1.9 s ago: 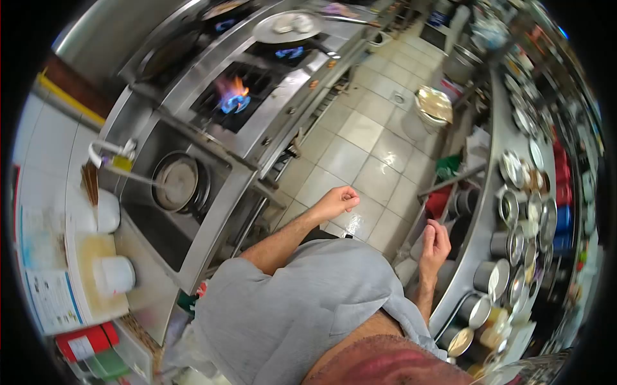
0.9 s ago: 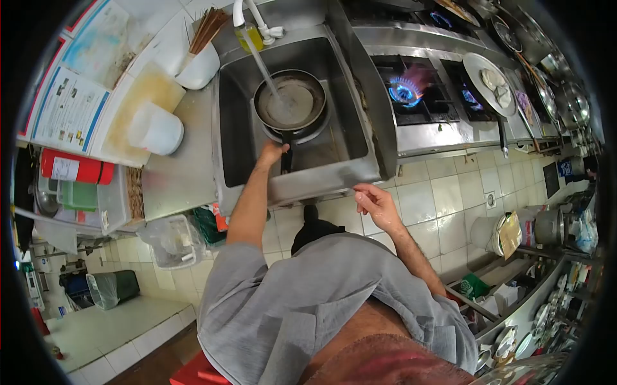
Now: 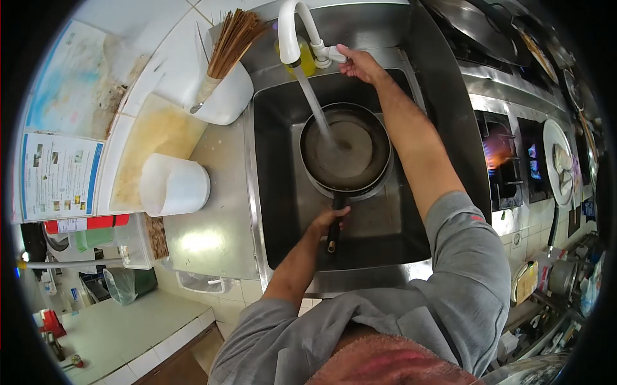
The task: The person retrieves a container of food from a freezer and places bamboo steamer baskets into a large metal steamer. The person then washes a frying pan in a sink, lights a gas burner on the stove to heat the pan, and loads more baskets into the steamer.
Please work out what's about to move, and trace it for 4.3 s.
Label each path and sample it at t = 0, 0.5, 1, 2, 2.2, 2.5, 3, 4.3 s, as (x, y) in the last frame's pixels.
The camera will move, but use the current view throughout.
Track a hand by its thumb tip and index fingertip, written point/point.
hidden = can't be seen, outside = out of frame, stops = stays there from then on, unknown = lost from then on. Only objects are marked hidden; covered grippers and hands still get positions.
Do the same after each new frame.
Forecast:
black-handled frying pan: (345, 147) (348, 148) (346, 149) (330, 145) (331, 144) (331, 145) (329, 148) (484, 302)
left hand: (351, 206)/(346, 208) (350, 213)/(347, 210) (351, 215)/(345, 215) (343, 219)/(337, 207) (343, 221)/(338, 208) (344, 223)/(338, 210) (342, 228)/(336, 215) outside/(464, 383)
right hand: (337, 46)/(338, 55) (354, 75)/(366, 63) (364, 176)/(364, 169) (361, 174)/(359, 167) (362, 174)/(360, 166) (363, 174)/(362, 165) (361, 176)/(359, 168) (510, 326)/(503, 299)

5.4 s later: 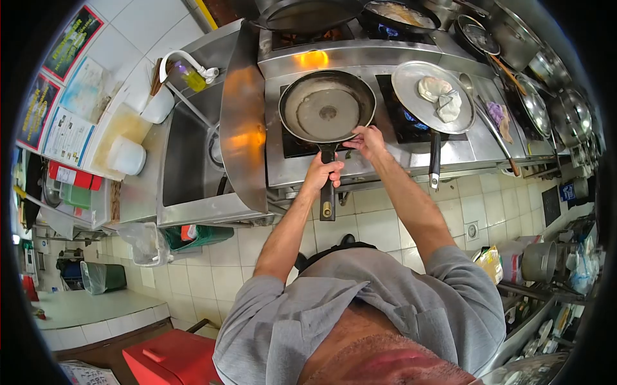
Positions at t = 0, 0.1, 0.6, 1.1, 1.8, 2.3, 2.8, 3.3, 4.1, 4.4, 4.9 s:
bamboo steamer basket with three dumplings: hidden hidden hidden hidden hidden outside outside outside outside (488, 382) (503, 367)
left hand: (342, 162)/(334, 154) (341, 161)/(334, 153) (343, 156)/(337, 151) (182, 106)/(184, 104) (212, 71)/(221, 67) (231, 56)/(230, 57) (271, 35)/(269, 24) (518, 283)/(528, 265) (479, 380)/outside (486, 376)/(493, 378) (499, 361)/(506, 361)
right hand: (354, 127)/(358, 124) (353, 126)/(357, 124) (344, 140)/(354, 141) (318, 192)/(326, 183) (316, 193)/(328, 186) (315, 192)/(330, 189) outside/(459, 383) outside outside outside outside

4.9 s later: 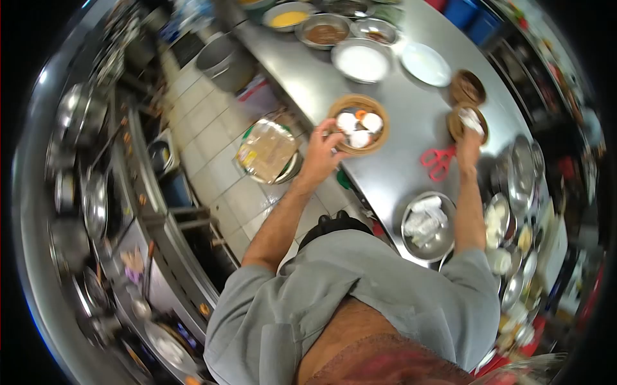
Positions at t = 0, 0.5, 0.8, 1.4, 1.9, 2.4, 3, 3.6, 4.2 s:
bamboo steamer basket with three dumplings: (358, 125) (239, 124) (166, 137) (114, 149) (107, 155) stops
bamboo steamer basket with white buns: (468, 125) (439, 90) (286, 49) (121, 78) (97, 87) (87, 77) (82, 65) (69, 83) (64, 103)
domed metal steamer lid: (74, 114) (74, 114) (74, 114) (74, 114) (74, 114) (74, 114) (73, 109) (55, 132) (56, 133)
left hand: (347, 155)/(343, 138) (241, 154)/(228, 142) (171, 158)/(160, 152) (121, 152)/(113, 154) (112, 151)/(107, 155) (88, 144)/(82, 147) (56, 104)/(54, 107) (38, 131)/(37, 135) (38, 132)/(37, 136)
right hand: (461, 136)/(467, 120) (442, 114)/(441, 91) (304, 70)/(292, 51) (133, 78)/(125, 77) (107, 84)/(102, 85) (96, 71)/(91, 72) (90, 56)/(86, 58) (75, 77)/(71, 79) (68, 99)/(65, 102)

